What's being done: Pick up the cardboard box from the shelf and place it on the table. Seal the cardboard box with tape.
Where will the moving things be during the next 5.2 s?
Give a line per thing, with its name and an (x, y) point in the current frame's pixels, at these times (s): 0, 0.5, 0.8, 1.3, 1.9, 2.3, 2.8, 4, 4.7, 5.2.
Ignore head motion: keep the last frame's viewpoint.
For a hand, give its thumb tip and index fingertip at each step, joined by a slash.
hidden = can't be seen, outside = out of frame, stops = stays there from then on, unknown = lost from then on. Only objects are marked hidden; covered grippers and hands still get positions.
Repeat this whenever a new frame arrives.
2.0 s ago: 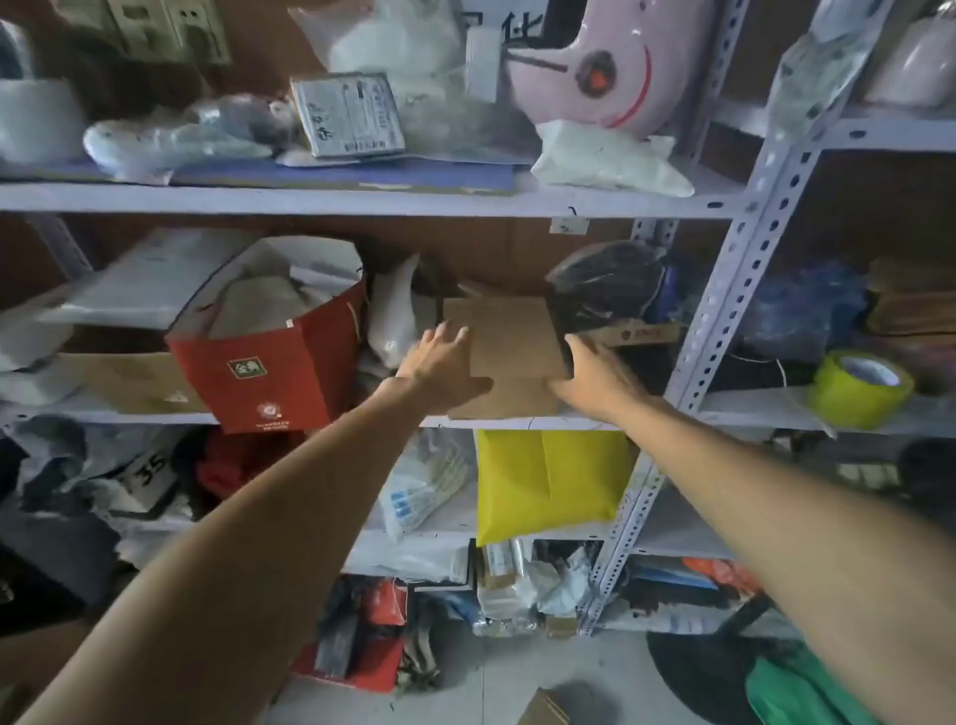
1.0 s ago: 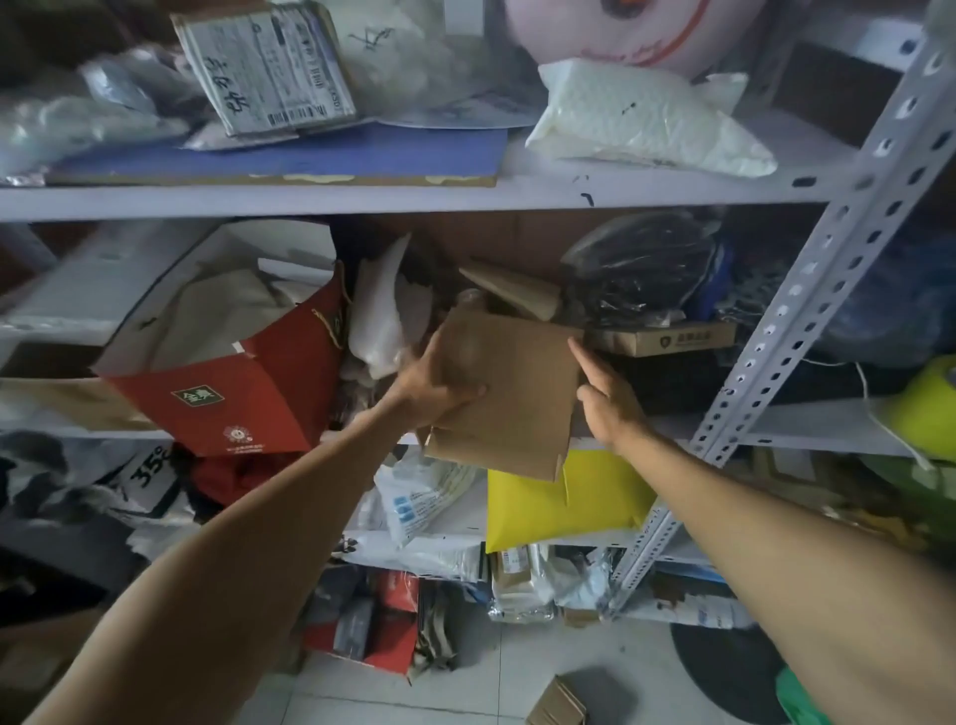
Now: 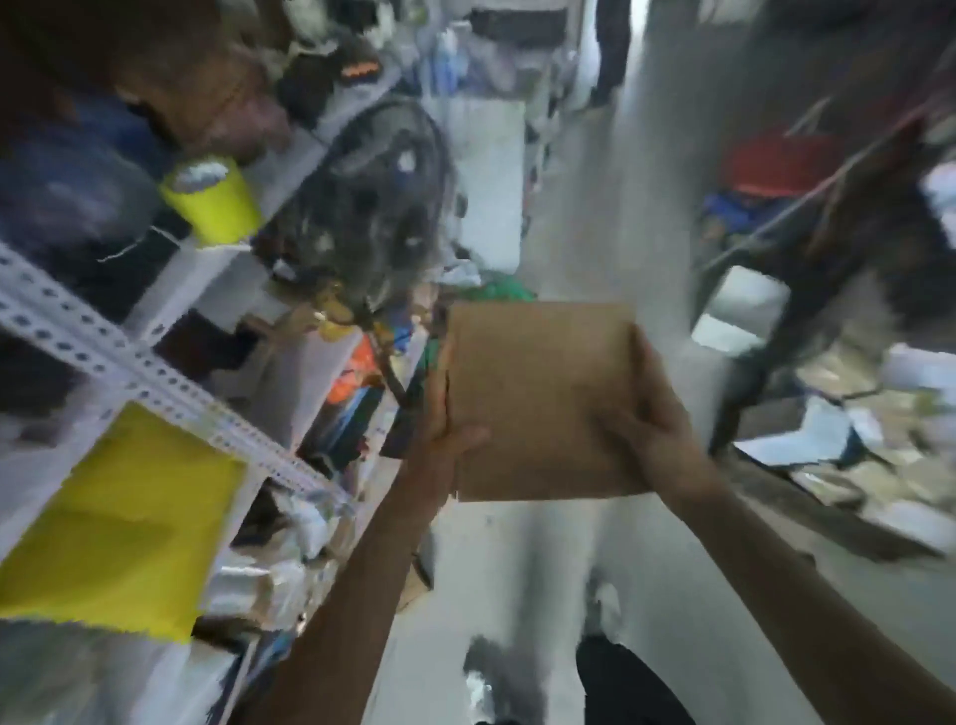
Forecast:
closed brown cardboard box: (544, 401) outside outside outside outside outside outside outside outside outside
left hand: (490, 432)/(484, 357) outside outside outside outside outside outside outside outside outside
right hand: (591, 398)/(633, 328) outside outside outside outside outside outside outside outside outside

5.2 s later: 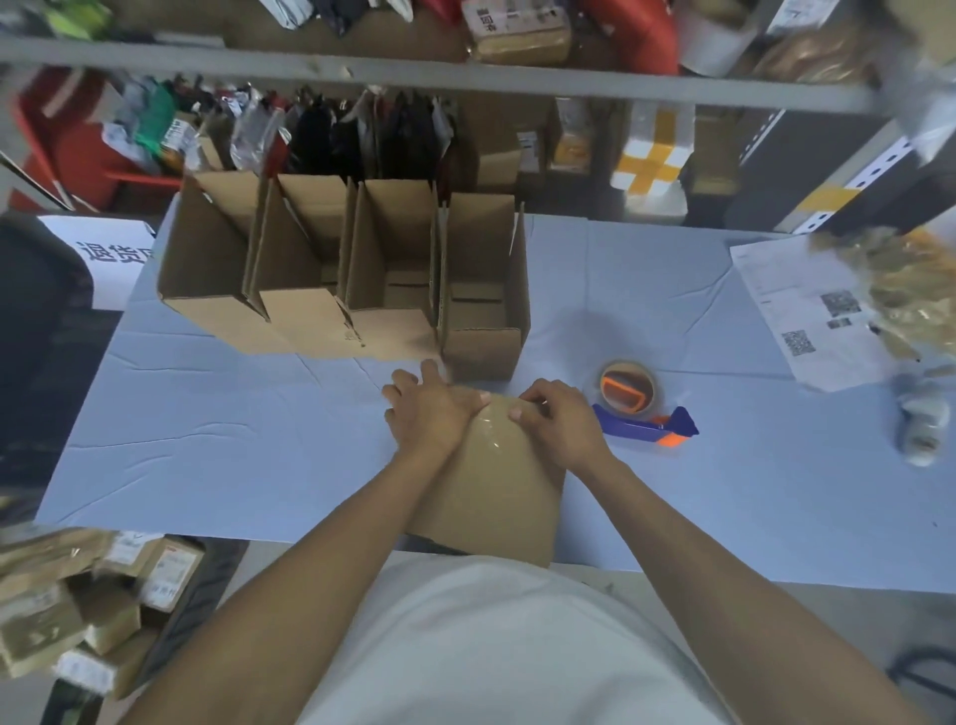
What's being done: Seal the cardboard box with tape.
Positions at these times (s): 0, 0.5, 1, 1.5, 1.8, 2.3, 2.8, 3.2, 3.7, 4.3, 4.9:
closed brown cardboard box: (490, 478) (454, 458) stops
blue and orange tape dispenser: (638, 407) (638, 407) (630, 421) (620, 441) (582, 422) (563, 421) (561, 419) (552, 418) (566, 421) stops
left hand: (486, 392)/(443, 376) (543, 480)/(529, 432) (535, 485)/(526, 436) (534, 487)/(534, 434) (500, 408)/(507, 393) (503, 396)/(516, 390) (505, 411)/(518, 415) (488, 414)/(498, 417) (497, 385)/(506, 389) (496, 386)/(506, 386) (480, 373)/(495, 375)
right hand: (514, 407)/(520, 408) (582, 418)/(577, 437) (626, 419)/(616, 436) (628, 457)/(638, 458) (572, 454)/(587, 398) (579, 466)/(562, 395) (576, 469)/(557, 393) (567, 468)/(547, 393) (579, 453)/(554, 396) (577, 469)/(556, 404) (582, 471)/(564, 408)

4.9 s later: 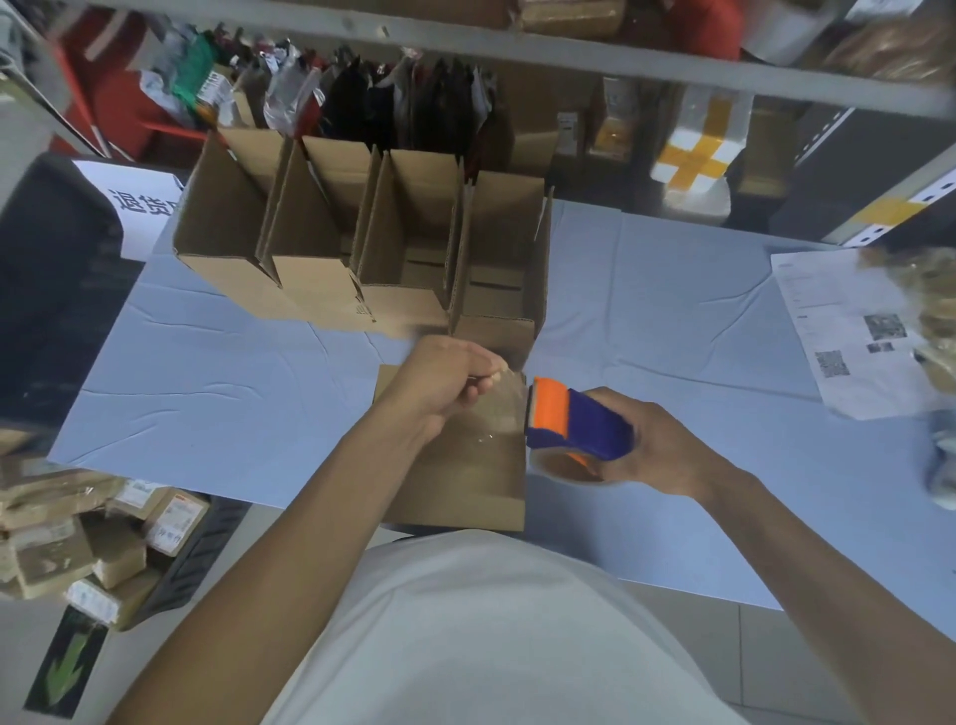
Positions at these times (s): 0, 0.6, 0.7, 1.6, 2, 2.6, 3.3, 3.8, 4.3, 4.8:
blue and orange tape dispenser: (575, 428) (587, 413) (589, 410) (613, 425) (627, 439) (576, 505) (597, 472) (582, 470) (570, 466) (591, 537)
left hand: (485, 363)/(501, 367) (460, 400)/(462, 408) (469, 393)/(468, 403) (525, 415)/(531, 415) (524, 422)/(526, 423) (524, 424)/(529, 424) (452, 432)/(442, 438) (518, 463)/(530, 453) (512, 415)/(514, 434) (482, 441)/(472, 460)
right hand: (581, 475)/(570, 409) (614, 458)/(597, 409) (620, 449)/(602, 403) (600, 441)/(593, 416) (619, 449)/(617, 414) (597, 493)/(584, 424) (638, 499)/(610, 454) (594, 487)/(589, 455) (603, 489)/(595, 432) (640, 533)/(610, 471)

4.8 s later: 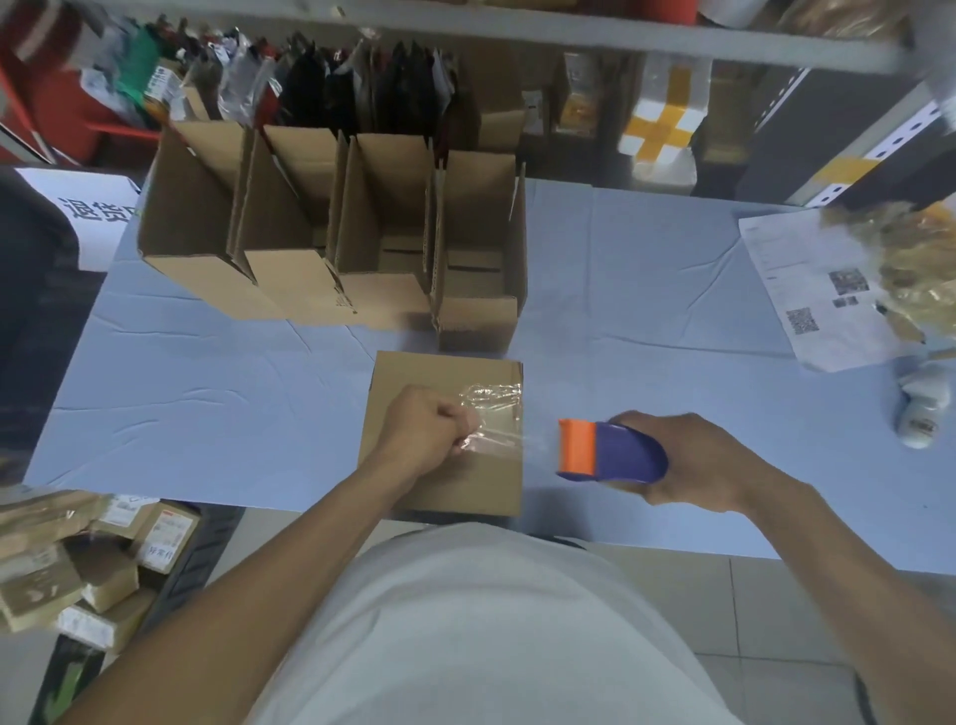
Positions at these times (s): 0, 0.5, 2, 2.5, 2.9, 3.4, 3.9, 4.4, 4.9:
closed brown cardboard box: (444, 435) (436, 434) (422, 412) (437, 476) (473, 484) (473, 473) (445, 441) (387, 447) (385, 474)
blue and orange tape dispenser: (609, 453) (584, 454) (592, 423) stops
left hand: (475, 420)/(467, 440) (462, 414)/(440, 412) (465, 483)/(499, 446) (433, 456)/(435, 405) (476, 431)/(492, 412) (472, 445)/(463, 419) (404, 401)/(412, 396) (384, 443)/(354, 352) (350, 458)/(364, 376)
right hand: (636, 494)/(603, 437) (620, 486)/(588, 442) (520, 435)/(505, 374) (487, 436)/(473, 405) (498, 437)/(494, 427) (495, 422)/(495, 407) (503, 398)/(520, 352) (447, 439)/(500, 389) (411, 504)/(475, 424)

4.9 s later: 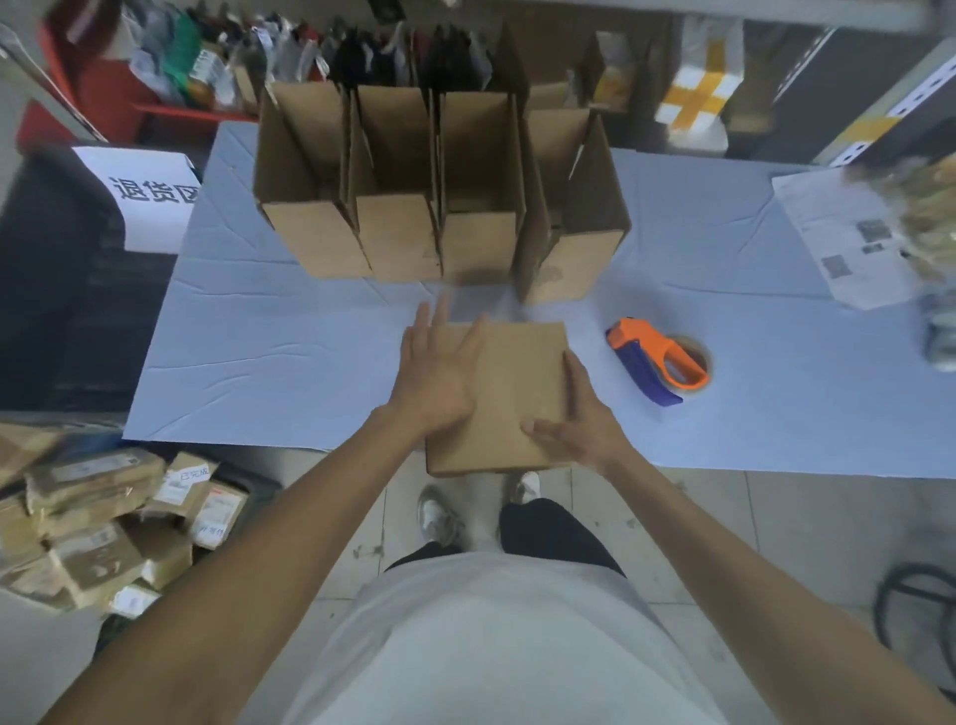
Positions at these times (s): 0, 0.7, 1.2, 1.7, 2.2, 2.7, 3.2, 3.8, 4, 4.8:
closed brown cardboard box: (497, 396) (517, 410) (526, 402) (528, 388) (495, 351) (507, 357) stops
blue and orange tape dispenser: (659, 362) (659, 362) (659, 362) (659, 362) (660, 348) (654, 346) (643, 358) (638, 355) (640, 349) (672, 346)
left hand: (463, 384)/(477, 306) (491, 345)/(479, 316) (524, 323)/(522, 329) (553, 368)/(515, 318) (581, 399)/(562, 324) (586, 347)/(584, 317) (597, 330)/(608, 335) (596, 318)/(609, 324) (594, 336)/(612, 336) (530, 323)/(533, 329)
right hand: (521, 425)/(569, 354) (538, 377)/(533, 343) (538, 332)/(531, 335) (540, 319)/(519, 311) (622, 369)/(641, 350) (665, 357)/(672, 331) (636, 385)/(646, 338) (638, 388)/(640, 331) (641, 384)/(639, 324) (679, 376)/(670, 330)

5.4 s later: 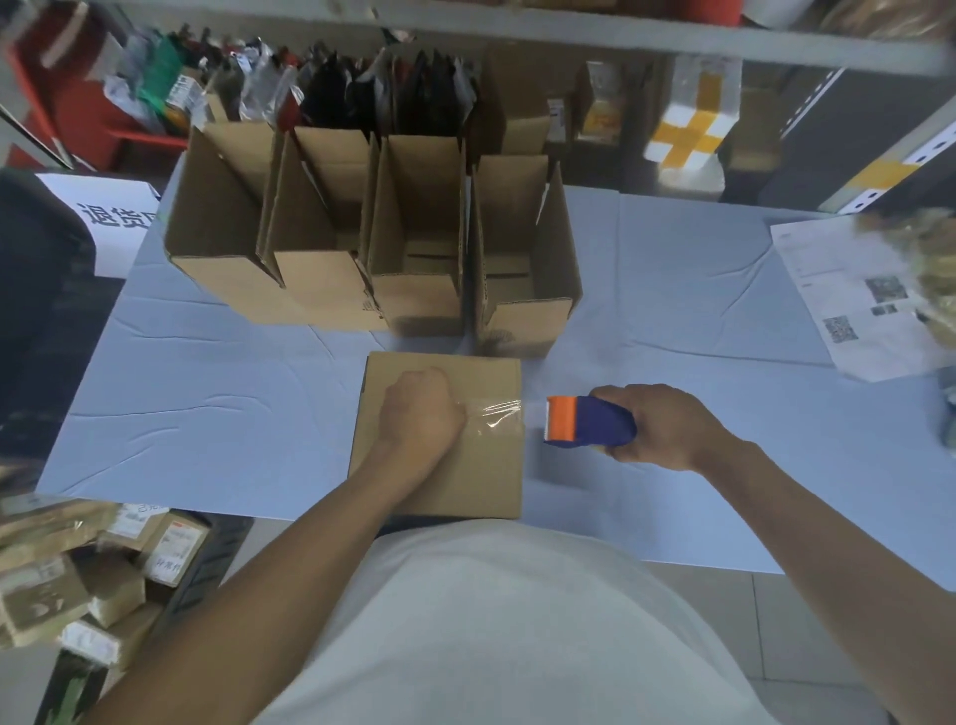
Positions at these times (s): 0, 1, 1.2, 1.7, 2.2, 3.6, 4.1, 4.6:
blue and orange tape dispenser: (590, 422) (614, 423) (597, 441) (565, 446) (602, 453) (593, 448) (621, 488) (585, 473)
left hand: (455, 400)/(436, 405) (507, 409)/(513, 417) (534, 412)/(543, 429) (496, 424)/(498, 438) (449, 423)/(453, 439) (527, 431)/(534, 450) (475, 448)/(475, 465) (476, 444)/(440, 437)
right hand: (605, 453)/(592, 412) (609, 451)/(617, 401) (591, 477)/(594, 423) (571, 483)/(559, 424) (609, 490)/(596, 438) (596, 489)/(587, 428) (620, 524)/(609, 458) (609, 505)/(586, 455)

